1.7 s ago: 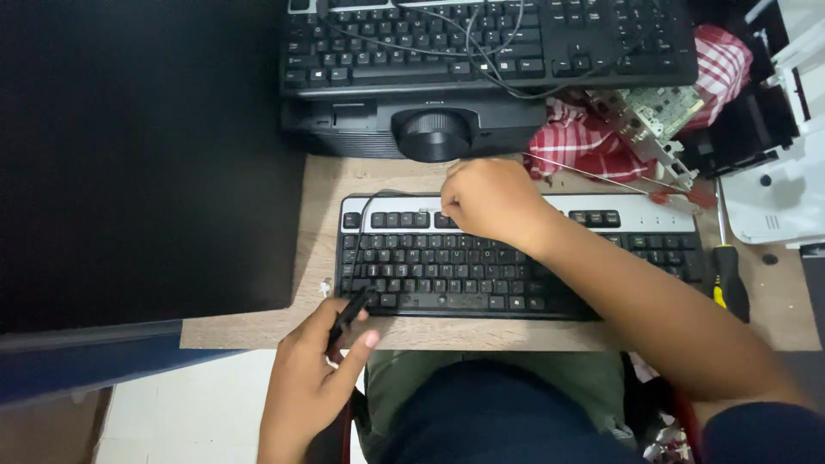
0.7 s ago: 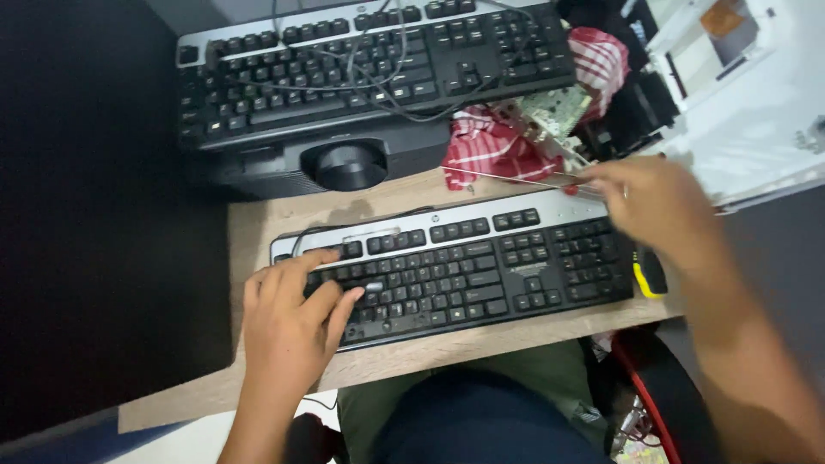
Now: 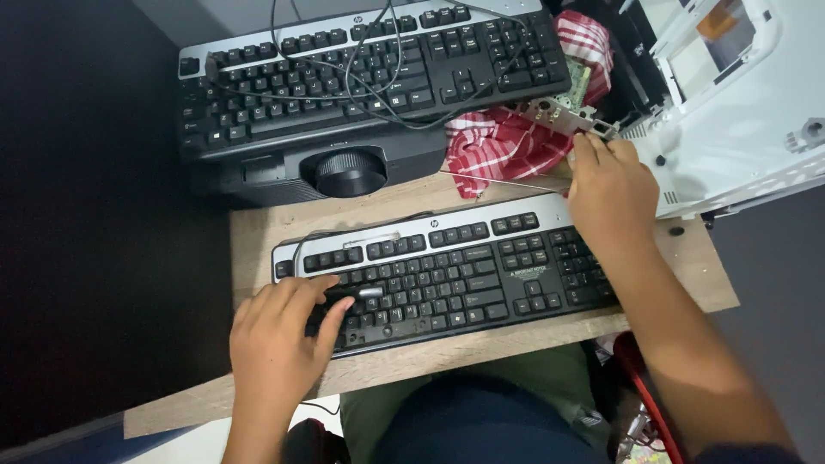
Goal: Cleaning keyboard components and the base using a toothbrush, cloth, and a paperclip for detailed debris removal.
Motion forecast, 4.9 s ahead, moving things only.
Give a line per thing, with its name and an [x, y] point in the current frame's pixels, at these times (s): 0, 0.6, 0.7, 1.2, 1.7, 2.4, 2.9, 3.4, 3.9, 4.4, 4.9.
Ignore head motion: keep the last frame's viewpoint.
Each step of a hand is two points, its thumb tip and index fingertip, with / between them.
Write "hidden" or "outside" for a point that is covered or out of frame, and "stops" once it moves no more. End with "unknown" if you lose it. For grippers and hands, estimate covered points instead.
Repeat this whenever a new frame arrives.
pink and white toothbrush: hidden [587, 161] [595, 166] [618, 186] [442, 241] [436, 245] [481, 216] [430, 251] [462, 230] [453, 225] [520, 206]
thin bent metal wire: [371, 240] [371, 240] [371, 240] [371, 240] [354, 239] [367, 238] [368, 233] [364, 234] [364, 232] [367, 226] [403, 218]
left hand: [348, 300]/[334, 282] [343, 298]/[329, 281] [341, 295]/[327, 278] [316, 277]/[304, 265] [342, 245]/[344, 241] [350, 246]/[351, 243] [344, 244]/[354, 245] [348, 249]/[349, 243] [346, 247]/[350, 240] [343, 246]/[348, 239] [368, 223]/[383, 212]
right hand: [574, 165]/[576, 143] [580, 173]/[589, 156] [590, 181]/[597, 159] [663, 209]/[684, 225] [491, 265]/[485, 245] [473, 261]/[479, 248] [505, 245]/[508, 233] [475, 262]/[475, 248] [497, 251]/[496, 238] [475, 249]/[477, 237] [554, 243]/[550, 230]

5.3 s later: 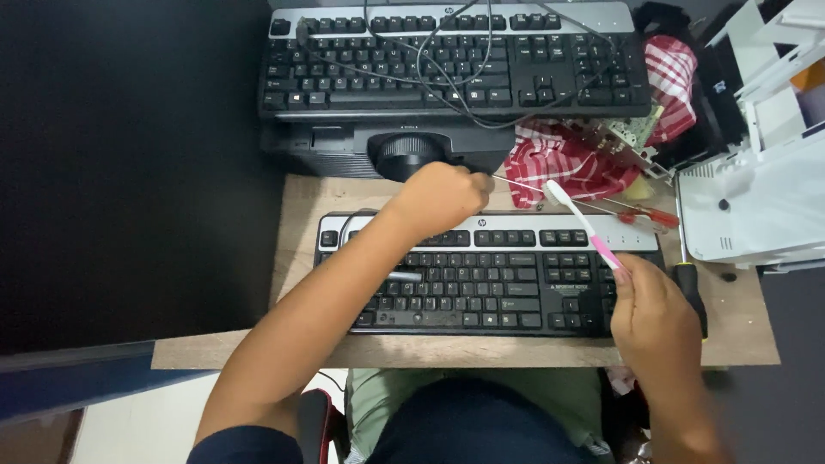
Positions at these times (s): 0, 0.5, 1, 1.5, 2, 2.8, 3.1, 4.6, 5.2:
pink and white toothbrush: [592, 236] [557, 241] [522, 266] [497, 232] [495, 212] [501, 236] [490, 249] [559, 180] [500, 136]
black spacebar keycap: [401, 276] [401, 276] [383, 273] [464, 260] [451, 241] [413, 230] [415, 228] [423, 233] [468, 205]
thin bent metal wire: [490, 191] [469, 192] [445, 193] stops
left hand: [459, 197]/[464, 204] [454, 199]/[459, 202] [378, 283]/[376, 264] [450, 260]/[457, 258] [445, 256]/[428, 226] [417, 242]/[395, 220] [416, 242]/[391, 224] [423, 254]/[401, 235] [460, 227]/[459, 201]
right hand: [621, 276]/[616, 262] [593, 272]/[583, 249] [561, 299]/[547, 273] [486, 273]/[488, 261] [487, 257]/[488, 223] [540, 252]/[532, 241] [540, 258]/[527, 243] [583, 210]/[568, 194] [499, 180]/[485, 171]

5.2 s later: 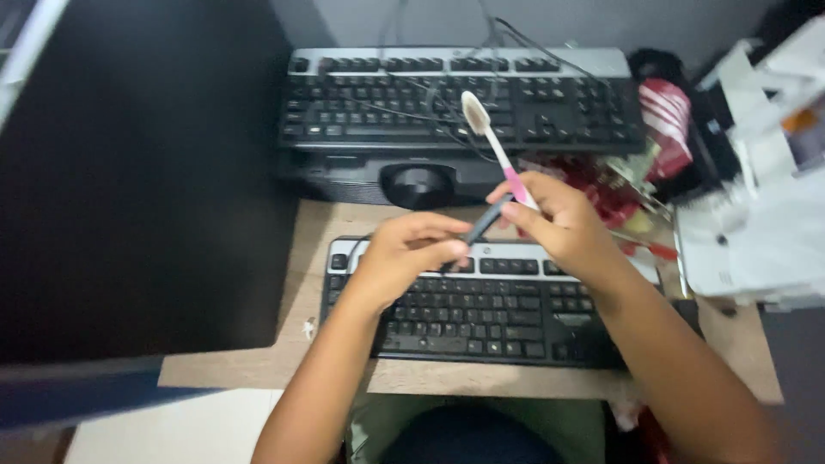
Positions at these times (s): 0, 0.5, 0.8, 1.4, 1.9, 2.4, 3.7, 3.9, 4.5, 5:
pink and white toothbrush: [507, 166] [506, 238] [520, 222] [527, 236] [524, 237] [511, 240] [510, 281] [509, 268] [497, 246] [493, 254]
black spacebar keycap: [477, 231] [439, 217] [441, 218] [442, 219] [435, 216] [432, 214] [369, 216] [392, 225] [420, 223] [427, 227]
left hand: [468, 250]/[467, 226] [451, 234]/[453, 212] [448, 231]/[452, 213] [453, 235]/[453, 211] [452, 233]/[446, 207] [445, 226]/[438, 203] [388, 237]/[379, 231] [408, 241]/[400, 222] [429, 238]/[422, 214] [439, 243]/[426, 213]
right hand: [506, 207]/[493, 198] [521, 255]/[509, 233] [539, 247]/[529, 231] [551, 258]/[539, 249] [552, 260]/[541, 246] [549, 253]/[537, 238] [539, 298]/[527, 271] [529, 294]/[517, 271] [522, 276]/[508, 258] [526, 271]/[514, 251]

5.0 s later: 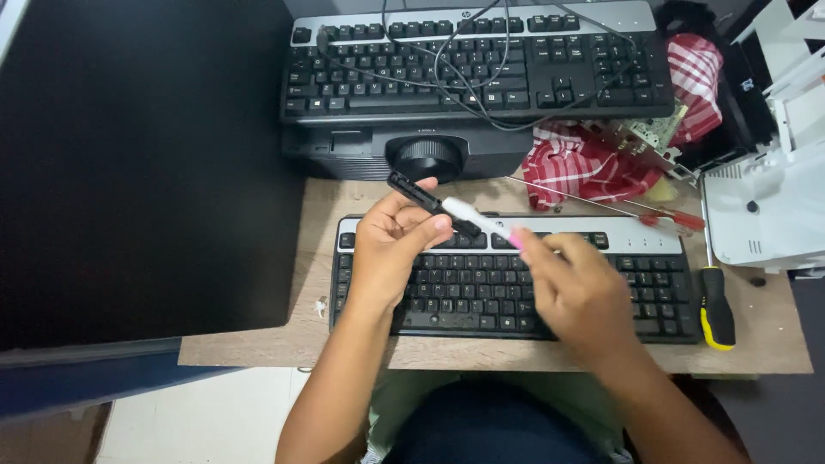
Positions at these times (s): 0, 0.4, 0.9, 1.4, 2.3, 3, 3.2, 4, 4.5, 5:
pink and white toothbrush: [501, 232] [511, 188] [520, 201] [508, 223] [517, 222] [510, 269] [511, 262] [463, 183] [457, 190] [501, 256]
black spacebar keycap: [433, 205] [455, 218] [461, 222] [465, 210] [464, 222] [360, 204] [365, 195] [373, 207] [404, 246] [432, 243]
left hand: [446, 221]/[433, 191] [460, 231]/[445, 185] [466, 235]/[446, 171] [467, 228]/[451, 160] [463, 240]/[453, 171] [365, 222]/[335, 144] [371, 217]/[339, 135] [385, 238]/[361, 159] [391, 265]/[392, 213] [437, 215]/[438, 211]
right hand: [536, 249]/[524, 228] [535, 222]/[524, 204] [550, 229]/[537, 214] [548, 240]/[533, 223] [551, 237]/[536, 217] [531, 340]/[536, 248] [534, 336]/[538, 240] [471, 197]/[484, 197] [488, 199]/[488, 201] [494, 206]/[489, 205]

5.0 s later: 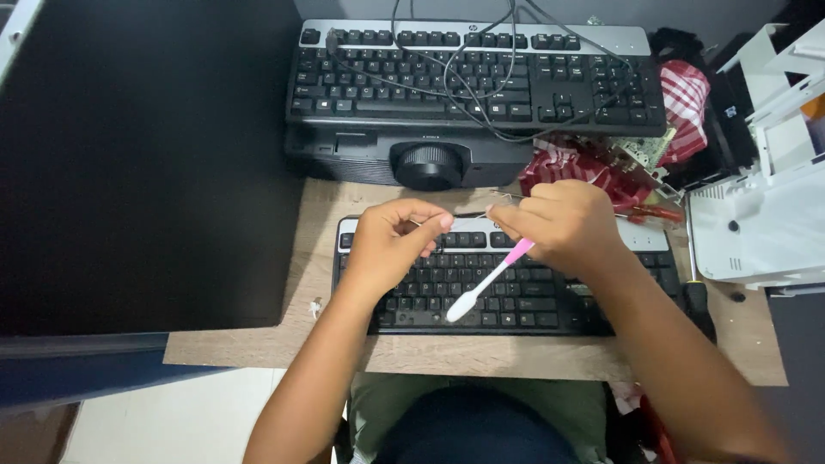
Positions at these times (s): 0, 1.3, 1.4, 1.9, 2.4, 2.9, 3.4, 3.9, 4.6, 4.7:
pink and white toothbrush: [504, 264] [529, 210] [543, 203] [504, 229] [481, 241] [537, 160] [513, 171] [531, 183] [514, 243] [505, 233]
thin bent metal wire: [473, 214] [461, 208] [465, 207] [465, 190] [458, 181] [504, 180] [493, 189] [466, 167] [448, 185] [449, 183]
left hand: [443, 221]/[444, 217] [431, 219]/[437, 223] [433, 219]/[439, 224] [430, 209]/[437, 216] [431, 202]/[438, 208] [452, 202]/[451, 221] [488, 197]/[487, 185] [475, 178]/[470, 167] [457, 181]/[454, 175] [458, 182]/[455, 177]
right hand: [499, 215]/[494, 214] [556, 218]/[559, 193] [555, 217]/[561, 191] [525, 242]/[524, 220] [500, 254]/[498, 228] [490, 190]/[493, 185] [491, 193]/[484, 186] [536, 210]/[523, 193] [530, 248]/[519, 234] [528, 245]/[519, 233]

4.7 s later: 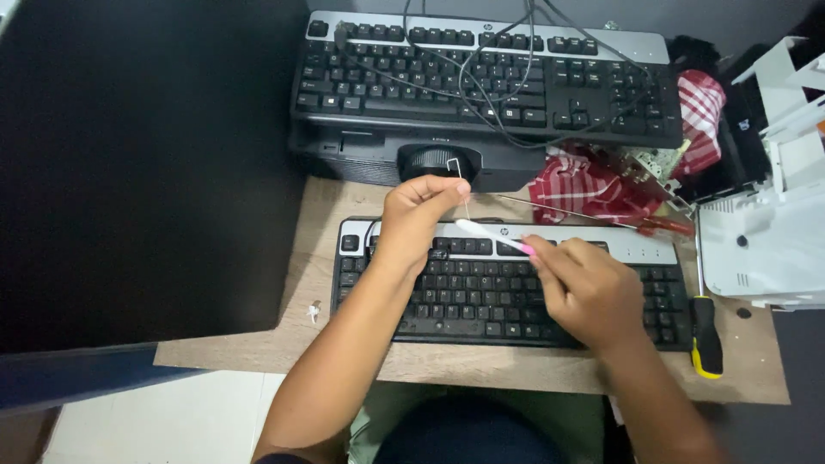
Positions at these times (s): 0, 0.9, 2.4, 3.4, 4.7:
pink and white toothbrush: [514, 244] [517, 238] [539, 242] [526, 235] [519, 234]
thin bent metal wire: [463, 192] [457, 186] [451, 170] [465, 176] [446, 177]
left hand: [467, 189]/[464, 182] [465, 184]/[461, 179] [457, 175]/[456, 165] [465, 184]/[463, 177] [442, 177]/[442, 166]
right hand: [537, 257]/[529, 244] [544, 255]/[537, 244] [551, 267]/[546, 250] [543, 262]/[535, 244] [532, 260]/[526, 234]

